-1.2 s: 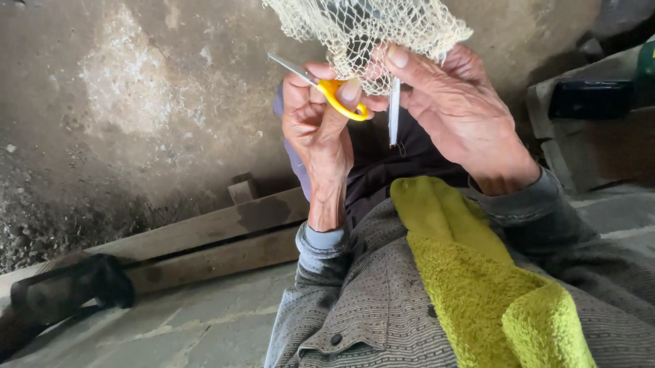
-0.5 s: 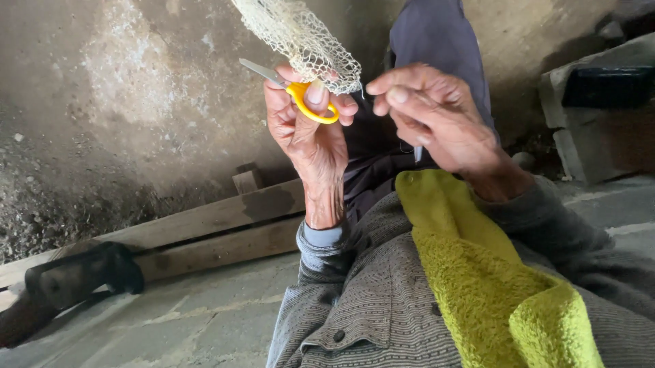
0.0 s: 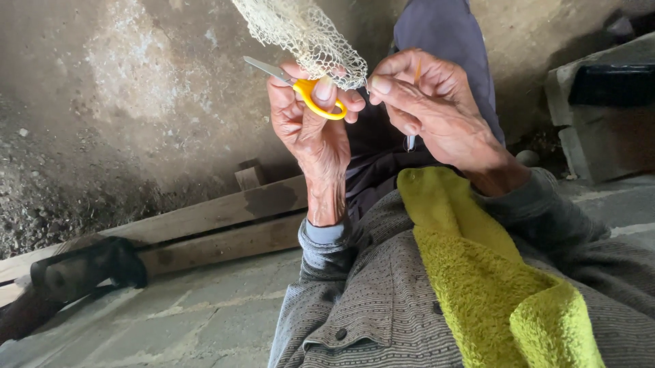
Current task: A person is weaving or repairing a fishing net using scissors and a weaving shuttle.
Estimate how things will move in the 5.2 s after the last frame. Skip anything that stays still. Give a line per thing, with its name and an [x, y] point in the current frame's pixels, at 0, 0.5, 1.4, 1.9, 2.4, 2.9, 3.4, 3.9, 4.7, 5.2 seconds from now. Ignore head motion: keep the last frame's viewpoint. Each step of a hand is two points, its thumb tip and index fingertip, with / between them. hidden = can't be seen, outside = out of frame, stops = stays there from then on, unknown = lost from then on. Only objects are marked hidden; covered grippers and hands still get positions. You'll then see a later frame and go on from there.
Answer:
yellow-handled scissors: [300, 87] [299, 83] [296, 74] [292, 60] [334, 123] [357, 120] [365, 108] [367, 106] [371, 117] [374, 114]
white fishing net: [307, 39] [312, 37] [311, 26] [313, 5] [316, 9] [316, 16] [321, 12] [324, 13] [322, 11] [317, 11]
left hand: [326, 86]/[307, 75] [327, 82]/[305, 68] [320, 74]/[303, 58] [318, 58]/[301, 47] [365, 145]/[359, 100] [373, 154]/[379, 110] [378, 136]/[389, 104] [381, 130]/[391, 92] [377, 142]/[387, 95] [383, 147]/[388, 90]
right hand: [381, 86]/[377, 83] [371, 93]/[365, 86] [378, 77]/[381, 79] [395, 60]/[382, 58] [394, 60]/[382, 59] [398, 62]/[379, 58] [404, 62]/[385, 57] [405, 68]/[383, 58] [406, 73]/[392, 68] [401, 76]/[398, 77]

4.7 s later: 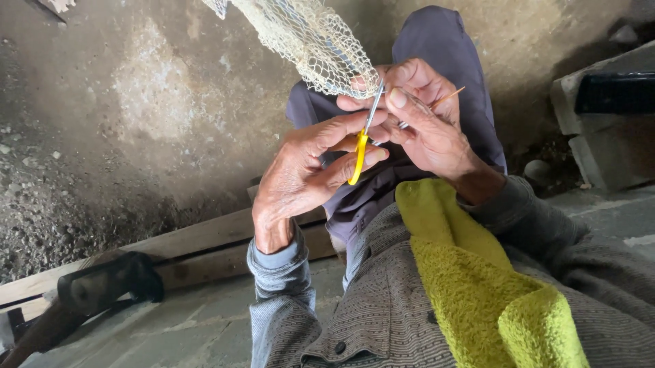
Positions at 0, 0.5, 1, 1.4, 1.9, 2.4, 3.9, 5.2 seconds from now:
yellow-handled scissors: [364, 135] [367, 132] [367, 133] [368, 135] [367, 134] [369, 135] [374, 126] [380, 123]
white fishing net: [315, 43] [310, 44] [311, 45] [310, 47] [315, 49] [319, 50] [324, 41] [333, 34]
thin weaving shuttle: [408, 122] [409, 125] [408, 125] [406, 123] [406, 120] [409, 120] [414, 114] [420, 113]
left hand: [372, 157]/[377, 115] [377, 162]/[378, 110] [365, 154]/[376, 115] [368, 156]/[377, 112] [364, 158]/[376, 115] [366, 154]/[380, 115] [373, 146]/[382, 105] [374, 142]/[386, 104]
right hand: [394, 94]/[381, 90] [389, 97]/[387, 98] [391, 97]/[387, 95] [391, 95]/[387, 92] [392, 91]/[386, 96] [395, 87]/[387, 85] [399, 81]/[391, 87] [404, 81]/[405, 84]

